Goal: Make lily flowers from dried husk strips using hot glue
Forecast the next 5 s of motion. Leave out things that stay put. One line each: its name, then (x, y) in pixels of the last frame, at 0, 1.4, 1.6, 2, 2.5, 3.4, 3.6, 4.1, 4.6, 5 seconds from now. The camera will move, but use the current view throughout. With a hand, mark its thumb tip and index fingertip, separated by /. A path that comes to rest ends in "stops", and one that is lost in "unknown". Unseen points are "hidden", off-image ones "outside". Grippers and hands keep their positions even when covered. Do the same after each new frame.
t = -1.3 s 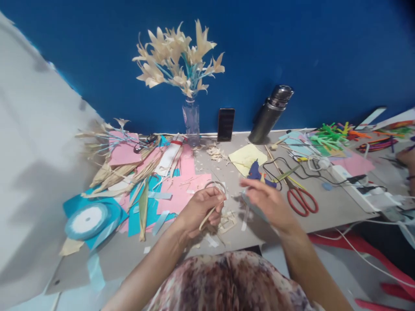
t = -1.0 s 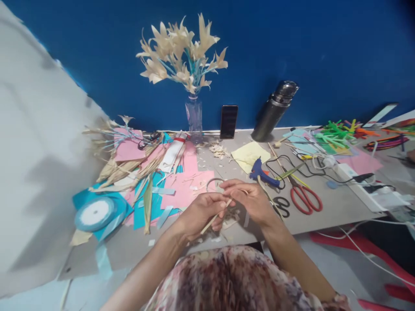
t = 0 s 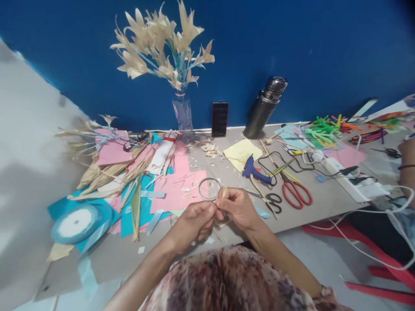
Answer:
dried husk strip: (216, 201) (226, 195) (225, 198) (214, 205) (201, 203) (213, 203) (215, 201) (207, 201) (233, 193) (251, 197)
left hand: (218, 206)/(219, 219) (217, 214)/(217, 220) (217, 216)/(214, 220) (218, 210)/(214, 222) (201, 189)/(199, 192) (216, 202)/(212, 205) (218, 206)/(215, 209) (211, 202)/(208, 210) (238, 202)/(230, 210) (257, 202)/(252, 206)
right hand: (215, 204)/(221, 210) (233, 178)/(241, 191) (234, 174)/(240, 187) (216, 188)/(211, 191) (207, 209)/(205, 212) (216, 188)/(217, 188) (218, 188)/(220, 189) (248, 188)/(247, 193) (276, 202)/(272, 200) (280, 204)/(280, 206)

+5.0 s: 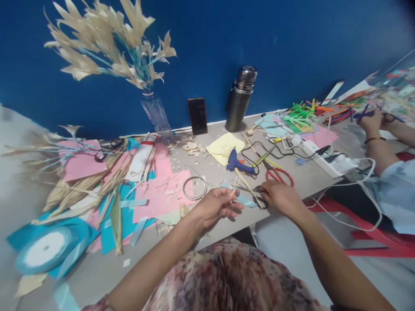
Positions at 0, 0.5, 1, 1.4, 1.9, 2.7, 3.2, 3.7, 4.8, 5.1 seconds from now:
dried husk strip: (233, 190) (225, 185) (212, 195) (205, 208) (192, 188) (201, 203) (190, 199) (190, 207) (187, 205) (189, 200)
black-handled scissors: (255, 190) (289, 214) (238, 215) (245, 189) (229, 192) (227, 194) stops
left hand: (239, 194)/(235, 198) (230, 192)/(225, 200) (211, 197)/(212, 207) (205, 210)/(203, 221) (193, 194)/(197, 202) (189, 194)/(190, 179) (186, 190)/(184, 191) (181, 204)/(186, 209) (180, 205)/(181, 207) (185, 206)/(193, 207)
right hand: (265, 192)/(265, 194) (294, 220)/(292, 223) (255, 221)/(234, 233) (237, 195)/(242, 207) (236, 201)/(237, 204) (199, 199)/(207, 201) (192, 201)/(197, 204) (200, 204)/(198, 208) (190, 204)/(194, 206) (188, 203)/(191, 206)

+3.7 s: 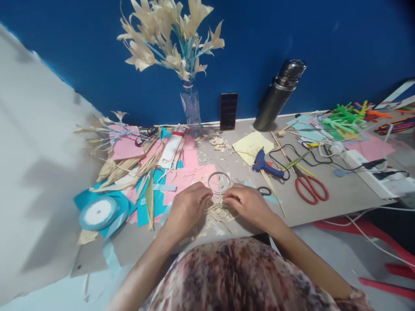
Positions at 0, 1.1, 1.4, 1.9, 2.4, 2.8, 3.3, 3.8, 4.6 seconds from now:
left hand: (210, 195)/(214, 201) (211, 197)/(211, 199) (216, 198)/(224, 201) (214, 198)/(221, 201) (215, 195)/(217, 198) (218, 198)/(218, 201) (225, 200)/(220, 203) (218, 200)/(219, 201) (210, 193)/(208, 200)

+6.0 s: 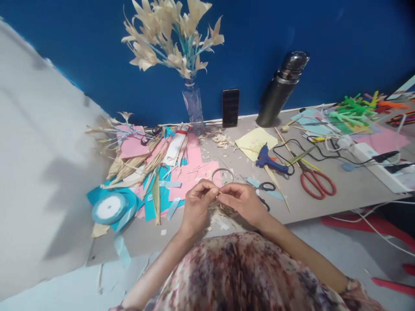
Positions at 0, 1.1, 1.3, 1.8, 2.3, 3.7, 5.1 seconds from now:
dried husk strip: (217, 194) (222, 196) (224, 197) (220, 191) (220, 193) (229, 193) (227, 190)
left hand: (218, 189)/(215, 194) (223, 202)/(232, 193) (223, 198)/(228, 198) (217, 191)/(220, 184) (225, 194)/(222, 180) (231, 192)/(229, 202) (228, 198)/(228, 200)
right hand: (216, 197)/(218, 199) (229, 198)/(222, 186) (230, 198)/(223, 189) (239, 181)/(234, 185) (224, 196)/(220, 197) (231, 190)/(235, 197) (236, 189)/(227, 189)

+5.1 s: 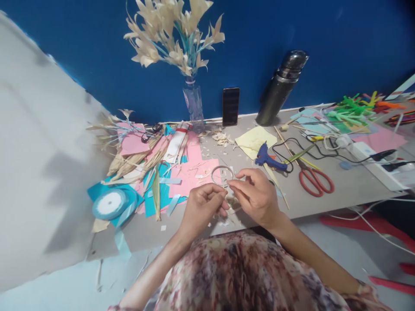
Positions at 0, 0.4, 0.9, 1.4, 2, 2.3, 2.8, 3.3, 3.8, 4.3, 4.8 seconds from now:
dried husk strip: (227, 186) (230, 194) (221, 189) (224, 187) (227, 188) (230, 190) (233, 195) (227, 199) (224, 197) (226, 167) (220, 155)
left hand: (228, 193)/(227, 196) (232, 199)/(228, 198) (225, 192)/(224, 189) (228, 189)/(224, 190) (231, 194)/(226, 196) (237, 194)/(231, 196) (238, 198)/(230, 200) (233, 202)/(229, 204) (230, 196)/(224, 200) (232, 165)/(225, 172) (222, 150)/(217, 152)
right hand: (236, 185)/(227, 185) (236, 195)/(227, 196) (225, 190)/(221, 190) (226, 189)/(226, 190) (230, 191)/(227, 187) (229, 193)/(232, 194) (229, 198)/(229, 192) (229, 197)/(225, 199) (226, 193)/(224, 196) (242, 174)/(236, 172) (265, 182)/(262, 182)

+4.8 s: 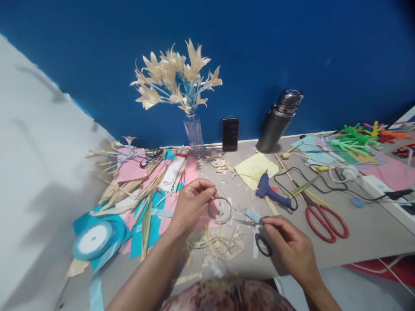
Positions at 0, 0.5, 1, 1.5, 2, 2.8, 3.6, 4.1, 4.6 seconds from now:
dried husk strip: (216, 194) (213, 183) (223, 186) (228, 180) hidden hidden hidden hidden hidden
dried husk strip: hidden hidden hidden hidden hidden (229, 238) (236, 234) (234, 236) (238, 231)
left hand: (218, 189)/(214, 190) (215, 184)/(210, 184) (217, 188)/(220, 189) (223, 182)/(227, 182) (202, 203)/(205, 207) (230, 232)/(231, 238) (240, 242)/(238, 248) (238, 245)/(239, 253) (237, 242)/(238, 246)
right hand: (266, 225)/(263, 224) (286, 246)/(280, 244) (289, 245)/(284, 245) (294, 244)/(289, 243) (285, 241)/(281, 242) (260, 239)/(255, 240) (231, 223)/(244, 235) (233, 226)/(243, 238) (240, 223)/(240, 224)

